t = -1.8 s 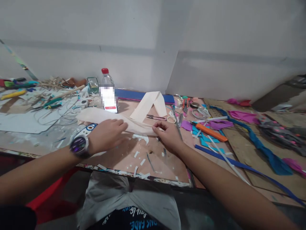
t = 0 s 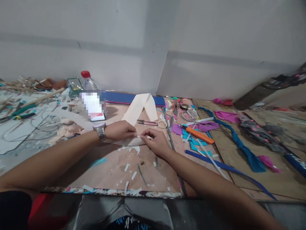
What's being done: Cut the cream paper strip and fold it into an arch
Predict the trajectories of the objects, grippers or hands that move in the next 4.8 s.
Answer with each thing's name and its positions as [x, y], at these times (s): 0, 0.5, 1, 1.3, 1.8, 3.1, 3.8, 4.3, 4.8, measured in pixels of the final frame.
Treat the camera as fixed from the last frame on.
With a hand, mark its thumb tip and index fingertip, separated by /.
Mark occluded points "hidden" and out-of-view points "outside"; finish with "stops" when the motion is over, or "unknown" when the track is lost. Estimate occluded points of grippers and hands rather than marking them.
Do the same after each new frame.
cream paper strip: [128, 142] [128, 143] [127, 141] [126, 139] [128, 141] [129, 140] [129, 136] [129, 136] [129, 140]
left hand: [138, 134]/[134, 137] [136, 136]/[135, 139] [130, 133]/[131, 137] [129, 132]/[132, 135] [135, 134]/[133, 136] [135, 133]/[132, 136] [127, 129]/[128, 133] [125, 130]/[125, 134] [132, 134]/[133, 133]

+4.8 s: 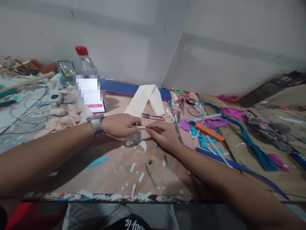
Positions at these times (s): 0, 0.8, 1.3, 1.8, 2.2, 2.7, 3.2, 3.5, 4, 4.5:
left hand: [139, 129]/[139, 129] [145, 129]/[141, 132] [145, 128]/[140, 132] [145, 129]/[141, 132] [145, 130]/[141, 132] [144, 131]/[141, 133] [147, 132]/[139, 134] [144, 132]/[140, 133] [146, 132]/[137, 135] [143, 132]/[135, 136]

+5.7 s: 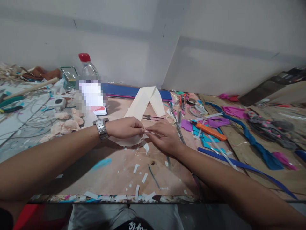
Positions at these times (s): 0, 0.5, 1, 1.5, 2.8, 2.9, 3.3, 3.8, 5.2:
cream paper strip: [131, 141] [131, 140] [130, 140] [130, 140] [138, 140] [138, 140] [137, 140] [137, 142] [133, 141]
left hand: [147, 131]/[139, 139] [147, 130]/[141, 136] [145, 129]/[139, 136] [146, 130]/[139, 136] [149, 129]/[143, 133] [149, 130]/[143, 133] [148, 131]/[142, 135] [147, 133]/[141, 136] [146, 134]/[139, 138]

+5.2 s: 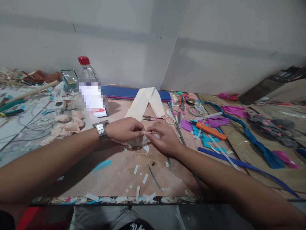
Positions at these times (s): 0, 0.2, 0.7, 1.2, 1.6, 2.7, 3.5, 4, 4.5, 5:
left hand: [146, 135]/[139, 139] [144, 136]/[137, 140] [139, 134]/[140, 140] [145, 134]/[139, 138] [146, 132]/[141, 138] [147, 133]/[141, 137] [144, 131]/[141, 137] [146, 131]/[144, 135] [151, 133]/[144, 136] [151, 131]/[146, 134]

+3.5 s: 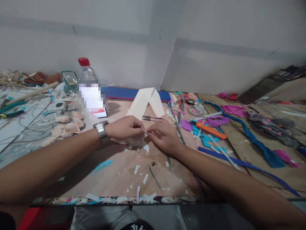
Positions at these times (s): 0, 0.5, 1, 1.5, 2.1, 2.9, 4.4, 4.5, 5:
left hand: [144, 131]/[141, 138] [146, 132]/[144, 136] [150, 133]/[144, 136] [150, 131]/[146, 134] [146, 133]/[144, 136] [143, 136]/[142, 140] [145, 134]/[141, 137] [145, 134]/[142, 137] [148, 133]/[143, 135]

